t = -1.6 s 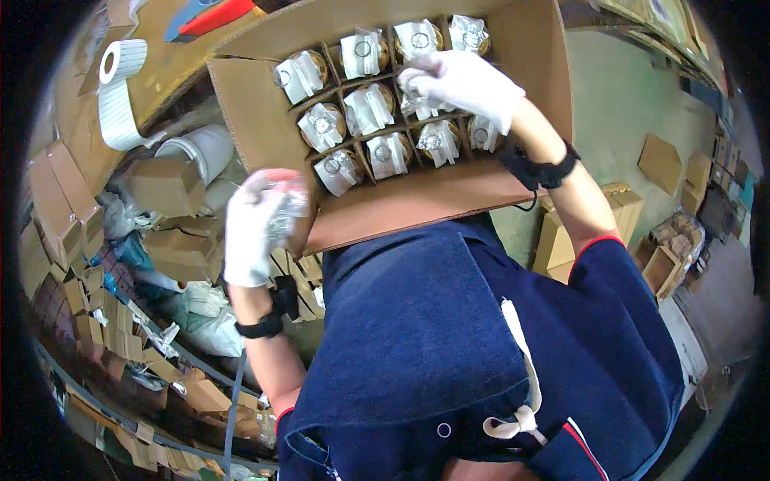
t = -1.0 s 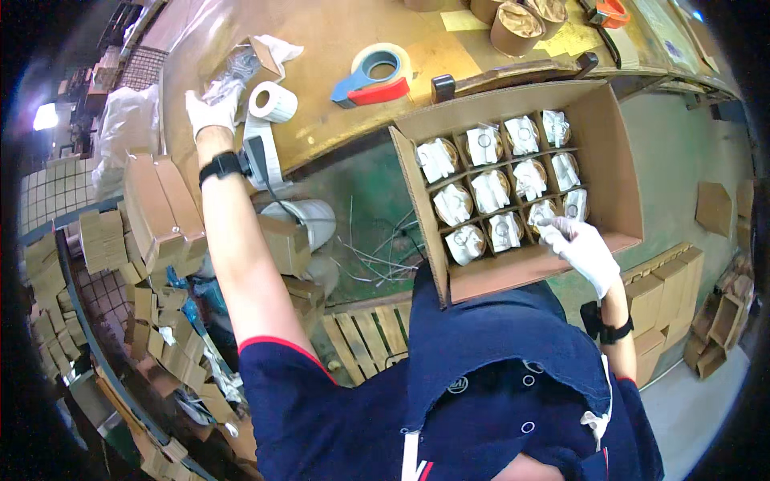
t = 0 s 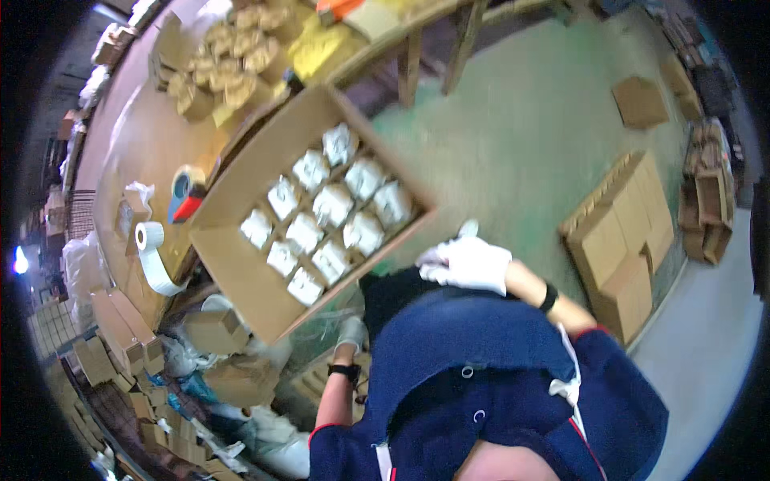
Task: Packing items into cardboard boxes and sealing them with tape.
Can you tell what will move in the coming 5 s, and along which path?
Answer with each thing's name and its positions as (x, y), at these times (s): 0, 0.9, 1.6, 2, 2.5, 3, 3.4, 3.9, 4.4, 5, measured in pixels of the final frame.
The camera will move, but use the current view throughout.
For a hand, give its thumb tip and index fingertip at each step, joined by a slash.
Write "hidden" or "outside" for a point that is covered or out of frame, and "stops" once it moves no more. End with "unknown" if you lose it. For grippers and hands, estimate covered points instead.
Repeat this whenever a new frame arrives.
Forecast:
cardboard box packed with wrapped items: (313, 214) (313, 214) (313, 214) (313, 214) (313, 214) (313, 214) (313, 214) (315, 239) (327, 222) (310, 222)
flat cardboard sheet: hidden outside outside outside (385, 14) (323, 196) (319, 227) (319, 227) hidden hidden
left hand: (365, 324)/(367, 325) outside outside outside (528, 62)/(516, 60) (506, 211)/(499, 211) (428, 271)/(419, 269) (276, 357)/(268, 361) (334, 307)/(311, 293) (262, 252)/(242, 269)
right hand: (430, 275)/(427, 265) (553, 124)/(547, 129) (495, 5)/(495, 13) outside outside/(453, 1) (357, 152)/(357, 157) (375, 154)/(361, 146) (375, 179)/(358, 176) (314, 244)/(296, 238) (312, 176)/(324, 165)

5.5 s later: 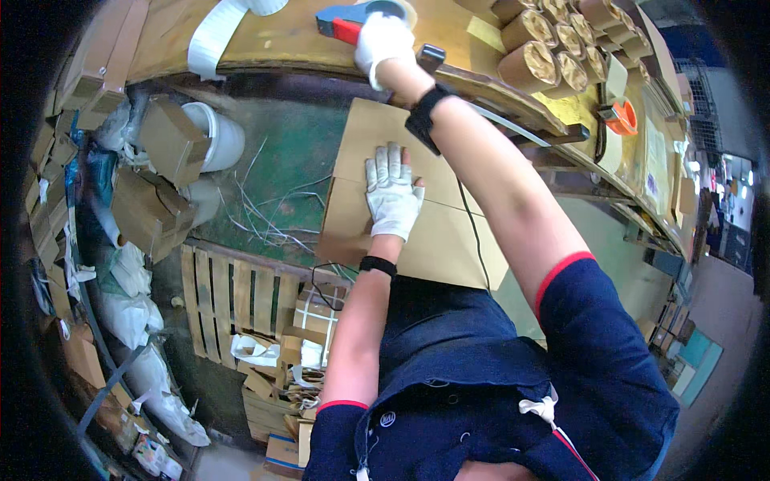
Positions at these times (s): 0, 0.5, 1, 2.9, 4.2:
red and blue tape dispenser: (361, 22) (431, 180) (468, 218) (552, 224) (325, 38)
left hand: (420, 182)/(403, 150) (410, 182)/(394, 152) (428, 204)/(431, 200) (511, 262)/(503, 258) unknown
right hand: (361, 36)/(376, 29) (442, 189)/(446, 202) (480, 227)/(485, 228) (552, 222)/(549, 229) (530, 194)/(523, 194)

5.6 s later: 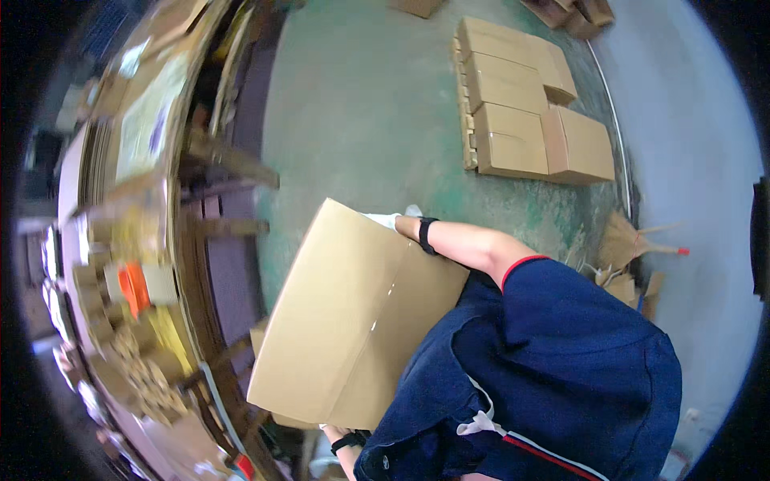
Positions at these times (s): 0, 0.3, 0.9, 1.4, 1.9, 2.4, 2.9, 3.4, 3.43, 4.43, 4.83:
cardboard box packed with wrapped items: (355, 319) (374, 184) outside outside outside outside (581, 5) (574, 16) (574, 17) (564, 89) (555, 90)

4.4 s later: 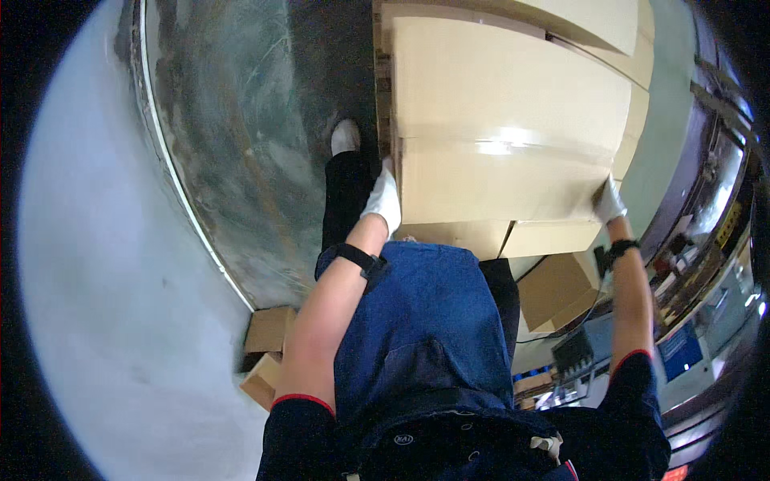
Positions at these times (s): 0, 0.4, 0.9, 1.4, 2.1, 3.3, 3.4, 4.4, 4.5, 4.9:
cardboard box packed with wrapped items: (505, 126) (511, 120) (488, 109) (522, 94) (522, 94) (522, 94) (522, 94) hidden hidden hidden
open empty cardboard box: (556, 289) (556, 289) (556, 289) (556, 289) (564, 292) (654, 264) (664, 264) hidden hidden hidden
left hand: (387, 155)/(406, 158) (399, 173)/(421, 178) (361, 157)/(381, 157) (258, 172)/(258, 180) (496, 316)/(484, 303) (620, 306)/(615, 297) (630, 302)/(625, 292) unknown
right hand: (602, 159)/(581, 156) (613, 178)/(592, 172) (600, 156)/(578, 148) (546, 255)/(535, 255) (566, 303)/(556, 302) (664, 289)/(656, 284) (674, 288)/(666, 281) unknown

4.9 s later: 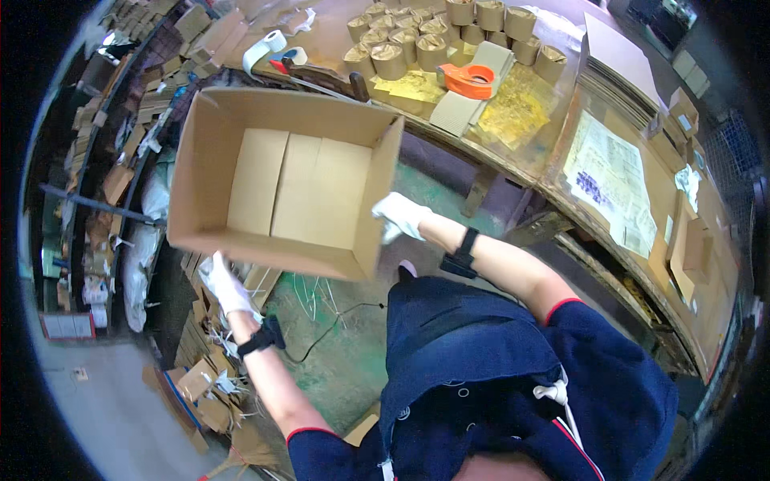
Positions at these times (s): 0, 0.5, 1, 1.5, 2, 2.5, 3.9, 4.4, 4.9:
open empty cardboard box: (286, 183) (291, 129) (285, 105) stops
flat cardboard sheet: (622, 58) (622, 58) (622, 58) (613, 61) (616, 49) (446, 48) hidden hidden hidden
orange tape dispenser: (467, 81) (467, 81) (467, 81) (467, 81) (467, 81) (467, 81) (467, 81) (467, 98) (458, 76)
left hand: (217, 251)/(226, 248) (274, 188)/(252, 182) (517, 72)/(518, 66) (583, 61)/(568, 54) (580, 34)/(587, 39) (382, 96)/(376, 90) outside outside outside
right hand: (375, 220)/(373, 222) (334, 180)/(338, 188) (497, 148)/(490, 153) (564, 142)/(556, 145) (613, 129)/(597, 130) (538, 72)/(528, 74) (470, 81)/(465, 82) (490, 90)/(491, 92) (469, 64)/(472, 67)

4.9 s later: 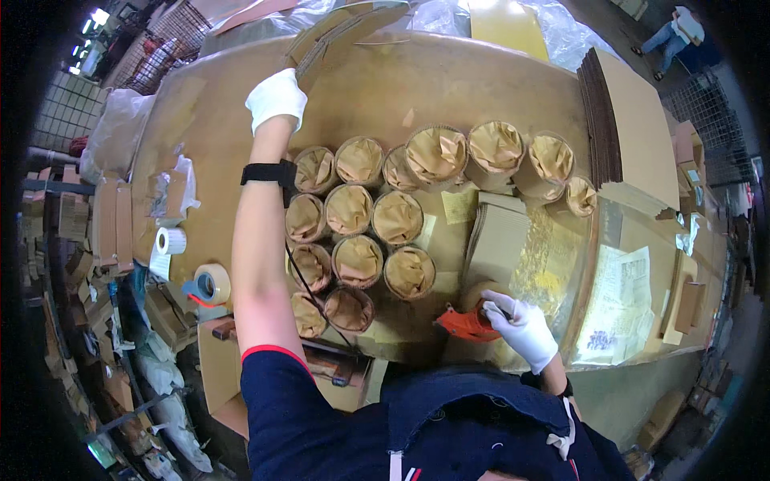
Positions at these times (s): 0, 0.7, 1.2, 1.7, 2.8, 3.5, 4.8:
cardboard grid divider: (331, 34) (343, 354) (410, 468) (300, 405) (287, 377) (287, 398) (287, 398)
brown paper-wrapped cylinder: (494, 152) (494, 152) (494, 152) (494, 152) (494, 152) (494, 152) (522, 148)
left hand: (287, 86)/(289, 79) (342, 426)/(312, 417) (352, 474)/(314, 436) (239, 404)/(249, 389) (339, 401)/(338, 396) (419, 422)/(417, 395) (449, 216)/(447, 194)
right hand: (489, 313)/(488, 297) (463, 382)/(448, 309) (373, 458)/(341, 459) (276, 365)/(286, 372) (334, 377)/(334, 369) (463, 323)/(463, 304) (516, 167)/(519, 119)

